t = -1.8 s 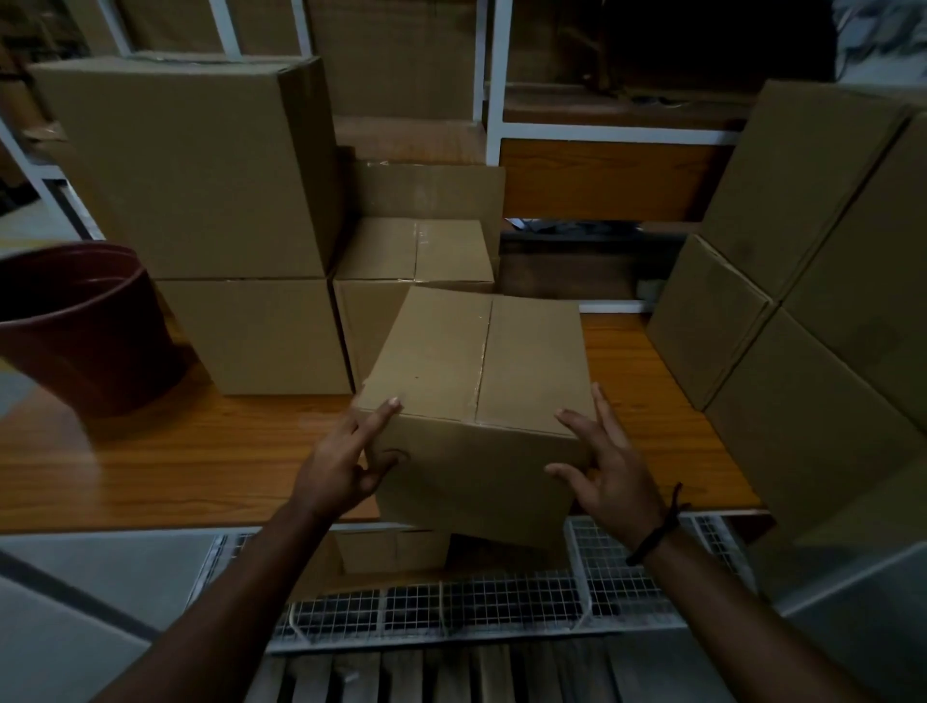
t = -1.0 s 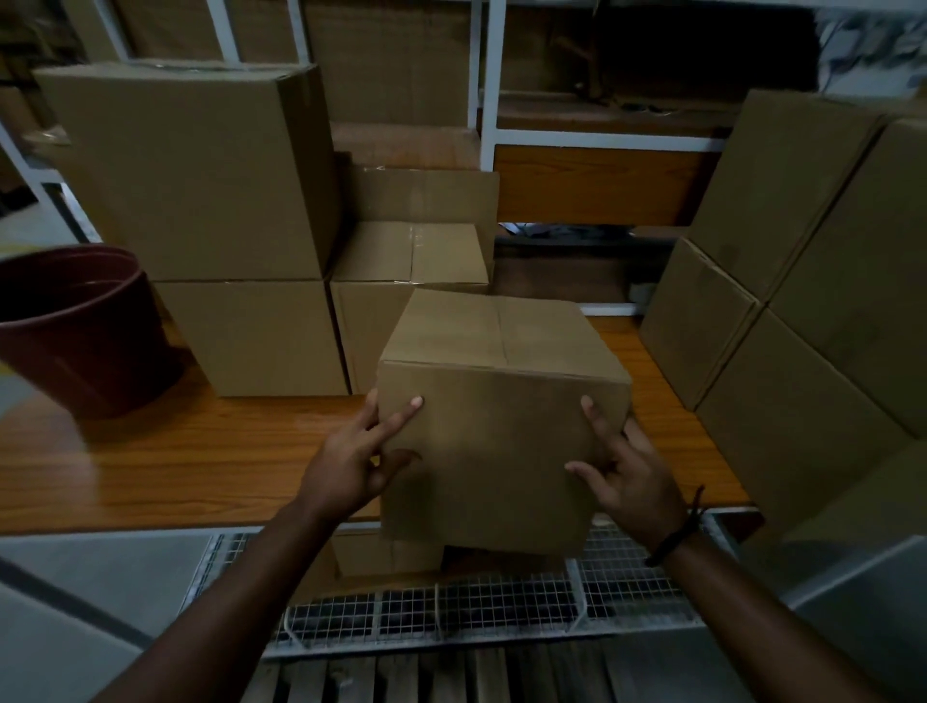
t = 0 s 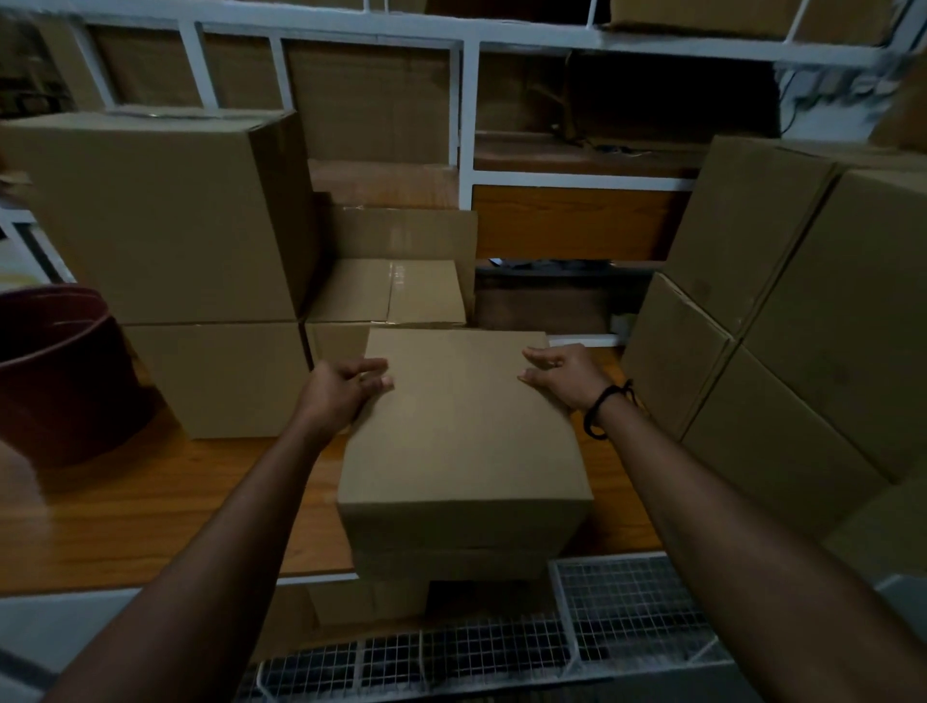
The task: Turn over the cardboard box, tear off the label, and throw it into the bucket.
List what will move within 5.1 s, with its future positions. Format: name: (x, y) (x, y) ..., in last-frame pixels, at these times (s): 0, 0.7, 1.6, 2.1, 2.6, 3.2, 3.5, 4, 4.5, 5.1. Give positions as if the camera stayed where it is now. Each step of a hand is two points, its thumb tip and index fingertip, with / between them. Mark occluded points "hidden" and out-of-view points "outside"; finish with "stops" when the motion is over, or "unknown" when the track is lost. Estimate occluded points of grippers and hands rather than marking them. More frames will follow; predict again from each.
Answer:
small cardboard box: (463, 449) (467, 455) (466, 454) (465, 452) (493, 465) (462, 461) (456, 471) (457, 470) (453, 468) (463, 484)
left hand: (390, 378)/(388, 360) (391, 422)/(391, 386) (390, 500)/(385, 445) (390, 544)/(397, 483) (410, 475)/(400, 406) (394, 407)/(392, 367) (388, 410)/(392, 373) (376, 440)/(380, 393) (339, 437)/(350, 403) (382, 456)/(344, 366)
right hand: (519, 375)/(525, 352) (528, 422)/(531, 387) (541, 504)/(540, 447) (538, 526)/(541, 463) (586, 470)/(591, 377) (531, 416)/(536, 363) (526, 403)/(529, 370) (531, 446)/(537, 405) (558, 464)/(556, 415) (559, 426)/(575, 373)

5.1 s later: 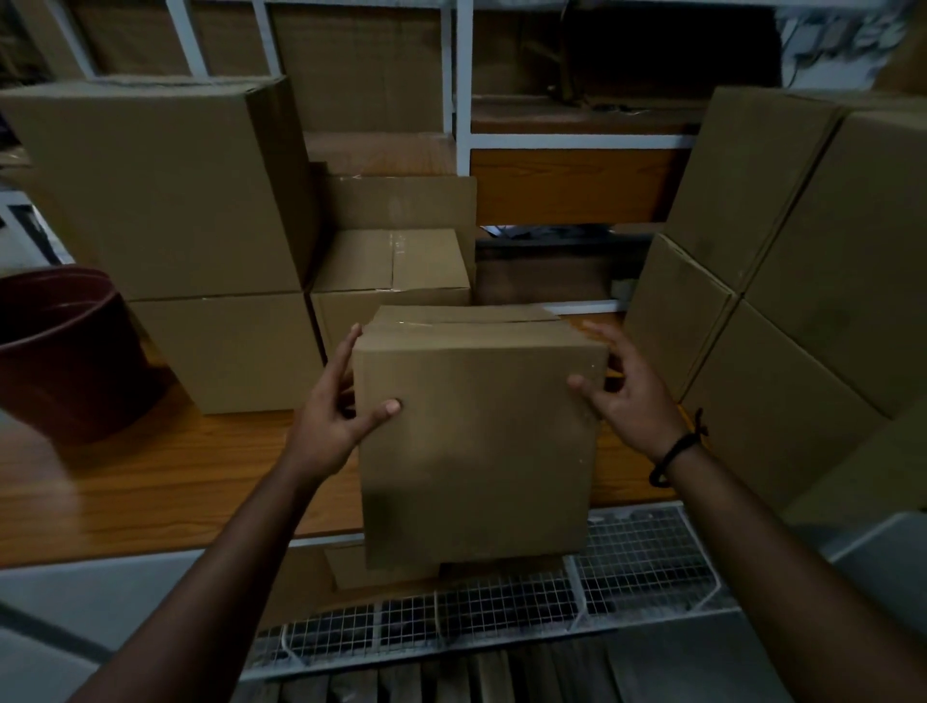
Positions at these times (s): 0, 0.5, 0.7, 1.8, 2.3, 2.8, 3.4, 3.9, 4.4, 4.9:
small cardboard box: (478, 432) (474, 431) (481, 426) (455, 428) (456, 425) (418, 403) (382, 406) (421, 413) (424, 413) (366, 398)
left hand: (400, 405)/(357, 325) (398, 407)/(376, 369) (417, 438)/(356, 362) (391, 373)/(389, 333) (392, 434)/(393, 380) (373, 463)/(344, 371) (338, 428)/(324, 328) (350, 469)/(319, 405) (415, 434)/(400, 373) (348, 441)/(332, 362)
right hand: (568, 375)/(582, 323) (541, 463)/(564, 378) (546, 439)/(566, 362) (512, 366)/(514, 330) (533, 471)/(535, 400) (449, 420)/(446, 353) (459, 458)/(486, 380) (474, 446)/(497, 370) (490, 459)/(536, 386) (415, 415)/(425, 351)

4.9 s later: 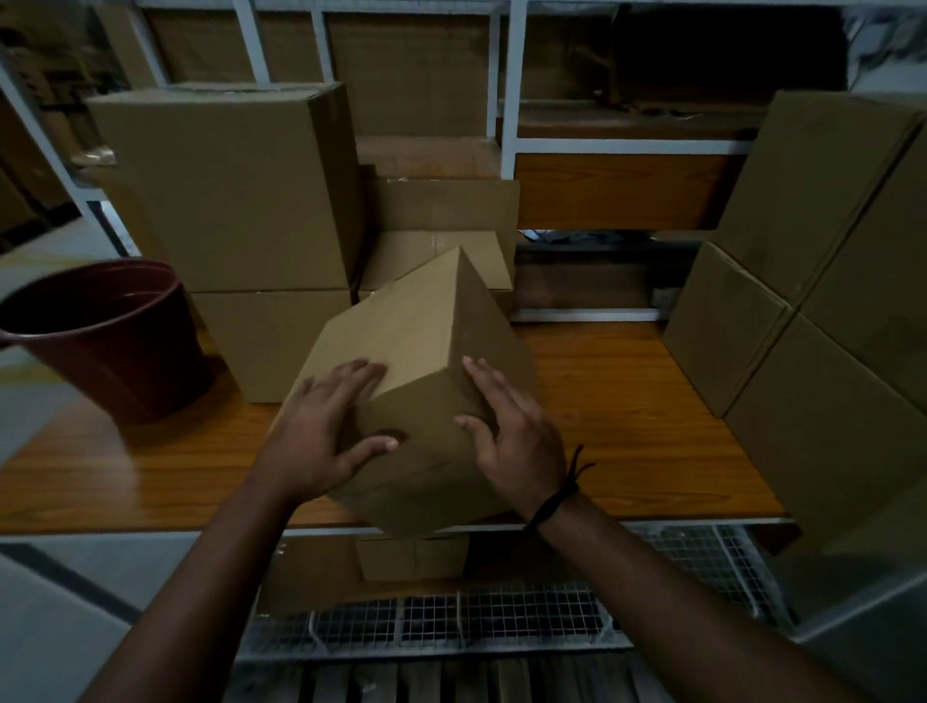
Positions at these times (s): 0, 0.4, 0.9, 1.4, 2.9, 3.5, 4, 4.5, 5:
small cardboard box: (413, 394) (402, 400) (435, 401) (454, 416) (417, 399) (398, 415) (393, 412) (392, 400) (385, 397)
left hand: (395, 435)/(381, 358) (361, 405)/(365, 328) (357, 432)/(336, 365) (392, 462)/(362, 394) (393, 409)/(383, 361) (324, 442)/(316, 406) (358, 369)/(367, 349) (363, 356)/(374, 346) (366, 347)/(377, 345)
right hand: (460, 414)/(472, 351) (475, 480)/(508, 404) (515, 440)/(518, 380) (528, 453)/(539, 389) (503, 468)/(526, 388) (472, 451)/(488, 386) (459, 363)/(480, 351) (440, 368)/(463, 336) (442, 372)/(466, 338)

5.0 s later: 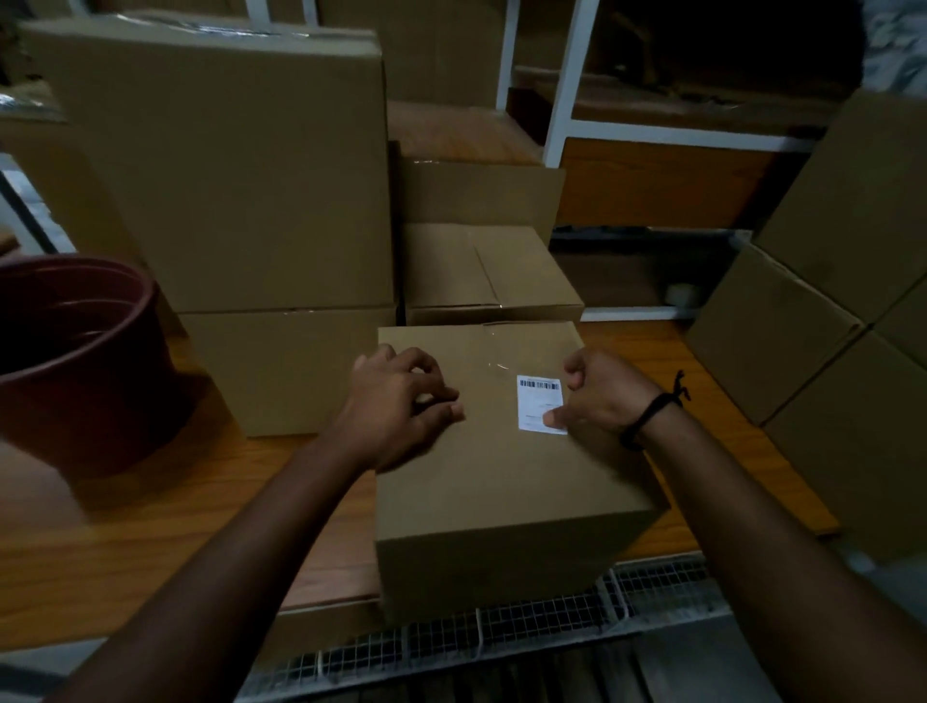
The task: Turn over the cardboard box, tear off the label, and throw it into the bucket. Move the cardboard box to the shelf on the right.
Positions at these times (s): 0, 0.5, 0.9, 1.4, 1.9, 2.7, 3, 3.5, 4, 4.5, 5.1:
white barcode label: (540, 404) (542, 404) (543, 404) (544, 403) (542, 402) (575, 375) (505, 378) (396, 381) (279, 419) (119, 365) (37, 369)
left hand: (462, 399)/(459, 388) (458, 398)/(460, 388) (457, 398)/(460, 385) (456, 395)/(461, 384) (454, 395)/(458, 386) (455, 396)/(457, 386) (454, 361)/(461, 362) (382, 389)/(381, 377) (250, 455)/(280, 397) (26, 399)/(24, 356) outside/(14, 394)
right hand: (546, 420)/(559, 373) (548, 422)/(558, 384) (549, 424)/(556, 383) (549, 421)/(559, 378) (525, 411)/(550, 387) (584, 374)/(602, 337) (512, 372)/(532, 331) (464, 386)/(445, 354) (309, 406)/(307, 394) (160, 349)/(149, 350) (74, 348)/(71, 356)

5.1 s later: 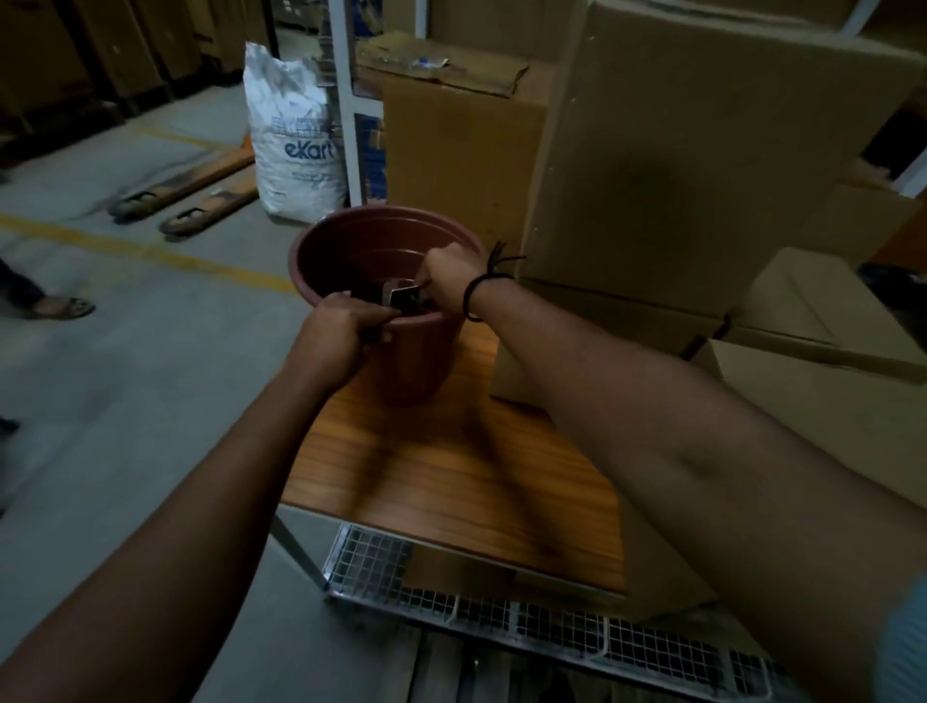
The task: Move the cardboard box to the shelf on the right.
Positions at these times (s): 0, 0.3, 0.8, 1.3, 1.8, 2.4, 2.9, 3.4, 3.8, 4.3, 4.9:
small cardboard box: (797, 471) (797, 471) (797, 471) (797, 471) (797, 471) (797, 471) (797, 471) (797, 471) (797, 471) (797, 471) (813, 510)
left hand: (370, 336)/(396, 314) (387, 337)/(397, 313) (571, 383)/(567, 347) (818, 567)/(808, 483) (835, 555)/(785, 482) (844, 553)/(801, 485) (846, 551)/(800, 486) (846, 546)/(798, 481) (846, 541)/(804, 477) (849, 539)/(803, 478) (830, 536)/(808, 461)
right hand: (430, 285)/(421, 290) (425, 282)/(414, 280) (635, 351)/(627, 331) (891, 479)/(872, 428) (880, 520)/(848, 456) (903, 489)/(891, 434) (859, 512)/(822, 447) outside (911, 479)/(865, 433) outside/(885, 472) outside

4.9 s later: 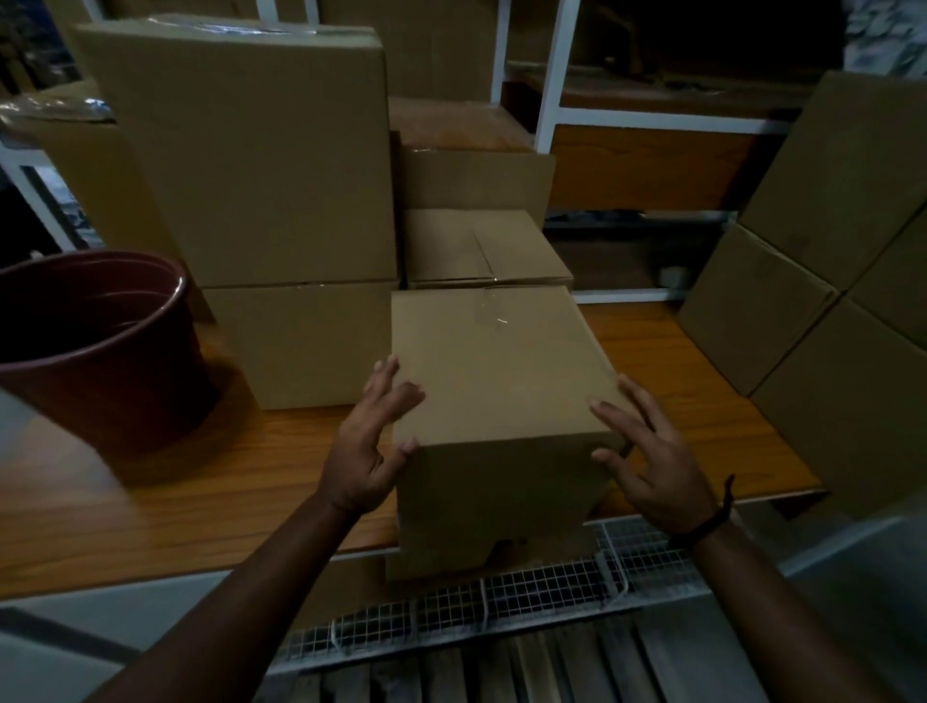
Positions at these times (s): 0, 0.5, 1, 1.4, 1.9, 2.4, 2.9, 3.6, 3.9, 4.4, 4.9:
small cardboard box: (500, 415) (508, 414) (536, 438) (541, 439) (542, 393) (515, 440) (555, 446) (717, 331) (698, 310) (713, 296) (713, 296)
left hand: (415, 426)/(418, 374) (430, 480)/(445, 424) (458, 447)/(463, 382) (473, 485)/(471, 406) (469, 390)/(460, 316) (447, 385)/(442, 336) (501, 406)/(502, 364) (701, 291)/(679, 271) (685, 267)/(665, 255) (696, 283)/(676, 267) (618, 284)/(602, 265)
right hand: (596, 444)/(591, 396) (603, 441)/(624, 368) (640, 401)/(670, 357) (608, 459)/(641, 378) (609, 371)/(626, 301) (565, 374)/(579, 335) (624, 412)/(651, 368) (770, 284)/(772, 269) (747, 267)/(746, 257) (741, 275)/(741, 266) (701, 258)/(699, 234)

